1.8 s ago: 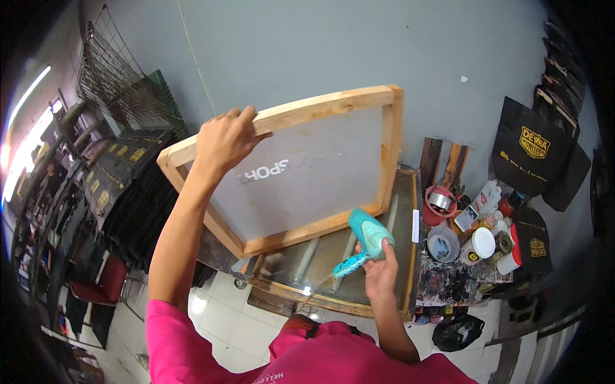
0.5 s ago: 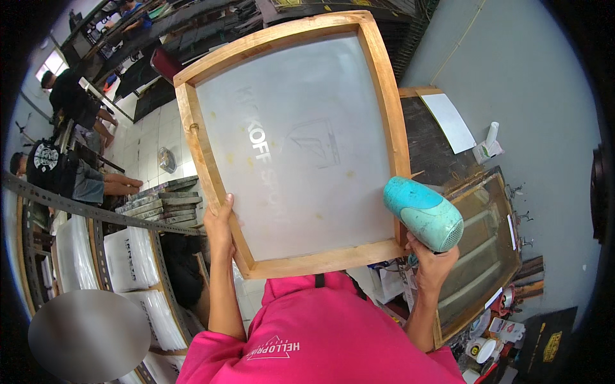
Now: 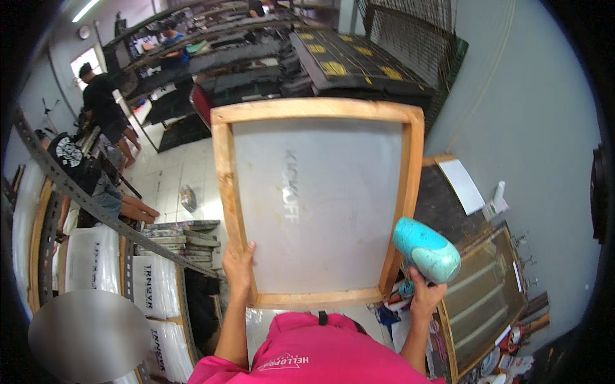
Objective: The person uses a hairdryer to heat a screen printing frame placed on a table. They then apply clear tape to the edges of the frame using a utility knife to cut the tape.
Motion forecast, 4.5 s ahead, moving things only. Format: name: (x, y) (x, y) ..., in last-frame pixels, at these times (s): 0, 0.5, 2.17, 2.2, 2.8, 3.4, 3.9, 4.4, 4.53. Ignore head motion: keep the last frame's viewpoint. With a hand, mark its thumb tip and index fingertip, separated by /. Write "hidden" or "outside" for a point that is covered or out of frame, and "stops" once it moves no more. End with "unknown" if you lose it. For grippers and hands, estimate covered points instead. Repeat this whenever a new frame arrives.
wooden screen printing frame: (315, 204) (312, 221) (485, 207) (489, 208) (515, 216) (477, 240) (460, 246) stops
turquoise hair dryer: (426, 252) (389, 252) (506, 310) (508, 315) (515, 341) (537, 326) (526, 307) (516, 298) (520, 294)
left hand: (253, 242)/(246, 244) (256, 250)/(238, 245) (432, 173)/(479, 143) (439, 170)/(484, 142) (489, 180)/(510, 168) (431, 231)/(442, 220) (410, 258)/(427, 245) stops
right hand: (409, 270)/(422, 260) (376, 274)/(390, 261) (498, 321)/(499, 315) (499, 325)/(502, 318) (508, 345)/(508, 344) (529, 332)/(527, 330) (521, 315)/(518, 315) (508, 313)/(510, 309) (514, 309)/(514, 305)

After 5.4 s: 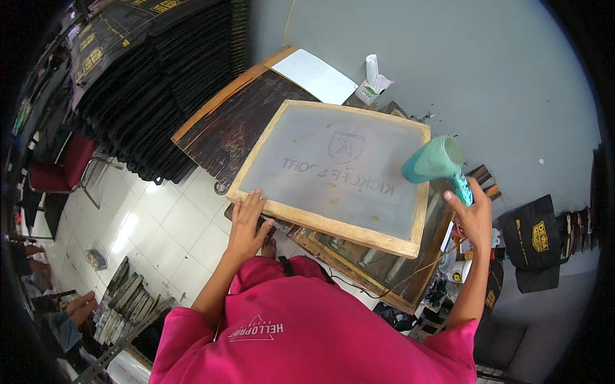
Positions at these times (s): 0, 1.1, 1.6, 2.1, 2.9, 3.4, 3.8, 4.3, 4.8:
wooden screen printing frame: (334, 169) (327, 167) (321, 164) (320, 165) (317, 165) (320, 166) (319, 163) (313, 165) (307, 160)
turquoise hair dryer: (437, 163) (353, 95) (323, 92) (283, 137) (375, 160) (409, 150) (405, 169) (394, 178) (395, 171)
left hand: (270, 222)/(265, 199) (266, 209)/(256, 188) (265, 208)/(254, 185) (262, 204)/(251, 185) (247, 189)/(235, 174) (240, 176)/(229, 163) (234, 171)/(223, 159) (212, 158)/(213, 167) (220, 140)/(225, 149)
right hand: (448, 195)/(458, 187) (367, 116)/(382, 112) (339, 114)/(355, 110) (308, 158)/(324, 145) (394, 189)/(409, 184) (412, 185)/(425, 191) (408, 208)/(421, 214) (400, 217)/(411, 219) (396, 212)/(405, 213)

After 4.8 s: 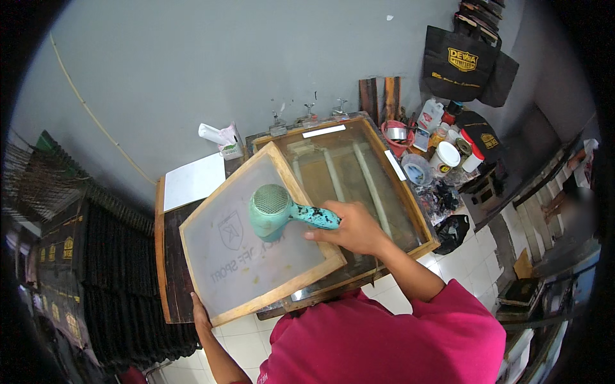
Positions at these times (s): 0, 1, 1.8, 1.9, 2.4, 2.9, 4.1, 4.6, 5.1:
wooden screen printing frame: (254, 237) (235, 236) (235, 243) (236, 243) (234, 243) (230, 244) (235, 242) stops
turquoise hair dryer: (276, 211) (298, 179) (284, 206) (284, 207) (279, 226) (272, 221) (306, 278) (367, 224) (339, 247)
left hand: (192, 291)/(203, 291) (183, 321)/(200, 322) (200, 337)/(204, 333) (202, 337)/(204, 334) (204, 338)/(205, 336) (206, 342)/(207, 340) (200, 331)/(202, 330) stops
right hand: (309, 236)/(321, 222) (308, 216)/(315, 199) (288, 236)/(288, 208) (288, 239)/(287, 211) (284, 256)/(285, 231) (282, 252)/(279, 219) (322, 283)/(316, 270) (367, 247)/(372, 232) (345, 267)/(349, 251)

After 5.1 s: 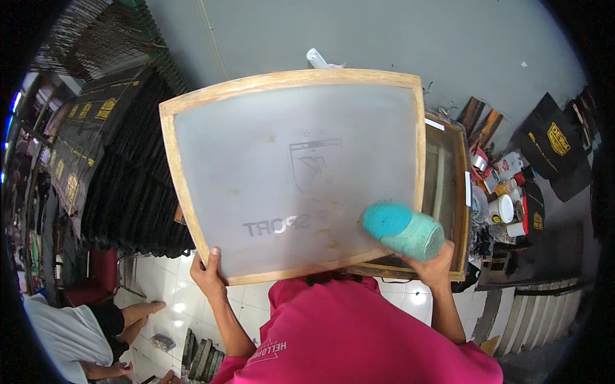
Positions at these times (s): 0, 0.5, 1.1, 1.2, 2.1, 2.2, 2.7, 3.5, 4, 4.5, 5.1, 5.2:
wooden screen printing frame: (300, 173) (296, 174) (295, 174) (295, 175) (291, 181) (292, 180) (285, 181) (290, 181) (303, 170) (393, 129) (511, 167) (519, 194)
turquoise hair dryer: (404, 231) (346, 257) (331, 256) (329, 257) (355, 197) (368, 188) (425, 174) (410, 232) (414, 228) (501, 230) (525, 252) (531, 250)
left hand: (213, 249)/(213, 247) (213, 251)/(213, 249) (213, 253)/(214, 253) (213, 255)/(213, 254) (215, 264)/(214, 261) (215, 264)/(214, 260) (213, 265)/(215, 262) (205, 265)/(207, 264) (195, 276)/(191, 269) (157, 85)/(130, 161) (524, 174)/(552, 123) (501, 234)/(539, 226)
right hand: (400, 253)/(410, 240) (359, 270)/(362, 256) (347, 275)/(350, 257) (343, 275)/(347, 257) (356, 227)/(364, 211) (362, 218)/(370, 201) (411, 196)/(417, 186) (402, 256)/(409, 243) (404, 261)/(422, 231) (494, 244)/(496, 234) (519, 262)/(518, 256) (524, 262)/(523, 259)

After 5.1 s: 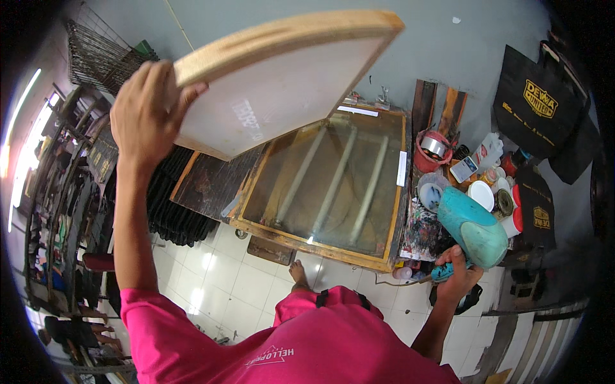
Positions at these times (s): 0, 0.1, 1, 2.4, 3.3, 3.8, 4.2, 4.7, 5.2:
wooden screen printing frame: (274, 91) (284, 107) (294, 202) (283, 200) (297, 204) (294, 205) (295, 205) (296, 207) (289, 205)
turquoise hair dryer: (471, 230) (479, 227) (375, 212) (296, 123) (355, 177) (342, 200) (349, 200) (368, 190) (335, 150)
left hand: (197, 89)/(168, 66) (208, 130)/(176, 106) (271, 282)/(276, 271) (273, 287)/(276, 276) (271, 294)/(279, 274) (270, 293)/(277, 273) (270, 296)/(277, 275) (270, 294)/(277, 274) (278, 292)/(282, 275)
right hand: (457, 244)/(462, 239) (465, 243)/(468, 241) (377, 233)/(383, 231) (295, 131)/(306, 135) (357, 193)/(367, 196) (347, 219)/(353, 214) (354, 218)/(359, 216) (372, 208)/(378, 203) (340, 163)/(353, 168)

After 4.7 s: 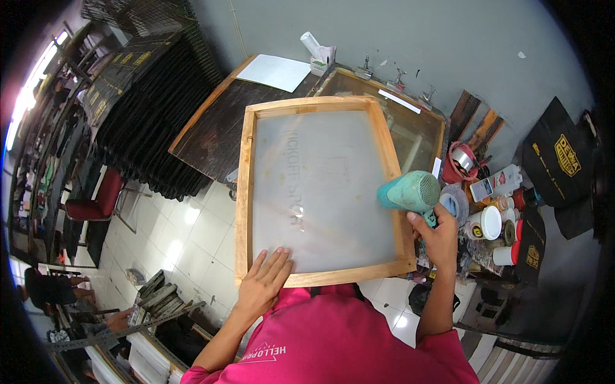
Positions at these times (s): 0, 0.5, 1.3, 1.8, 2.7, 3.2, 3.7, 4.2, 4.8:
wooden screen printing frame: (322, 190) (316, 187) (313, 191) (317, 188) (315, 188) (312, 187) (308, 191) (310, 191) (315, 192)
turquoise hair dryer: (410, 194) (382, 140) (311, 121) (311, 209) (366, 214) (377, 130) (320, 105) (289, 150) (341, 214)
left hand: (277, 283)/(290, 262) (287, 282)/(295, 264) (289, 285)/(299, 266) (285, 285)/(298, 264) (283, 282)/(291, 264) (285, 282)/(292, 265) (290, 284)/(295, 267) (288, 285)/(294, 267) (283, 284)/(293, 265)
right hand: (411, 215)/(415, 210) (384, 156)/(394, 164) (316, 136)/(328, 141) (322, 227)/(343, 216) (373, 233)/(388, 230) (381, 141)/(389, 149) (322, 114)/(332, 119) (298, 163)/(316, 161) (352, 231)/(371, 218)

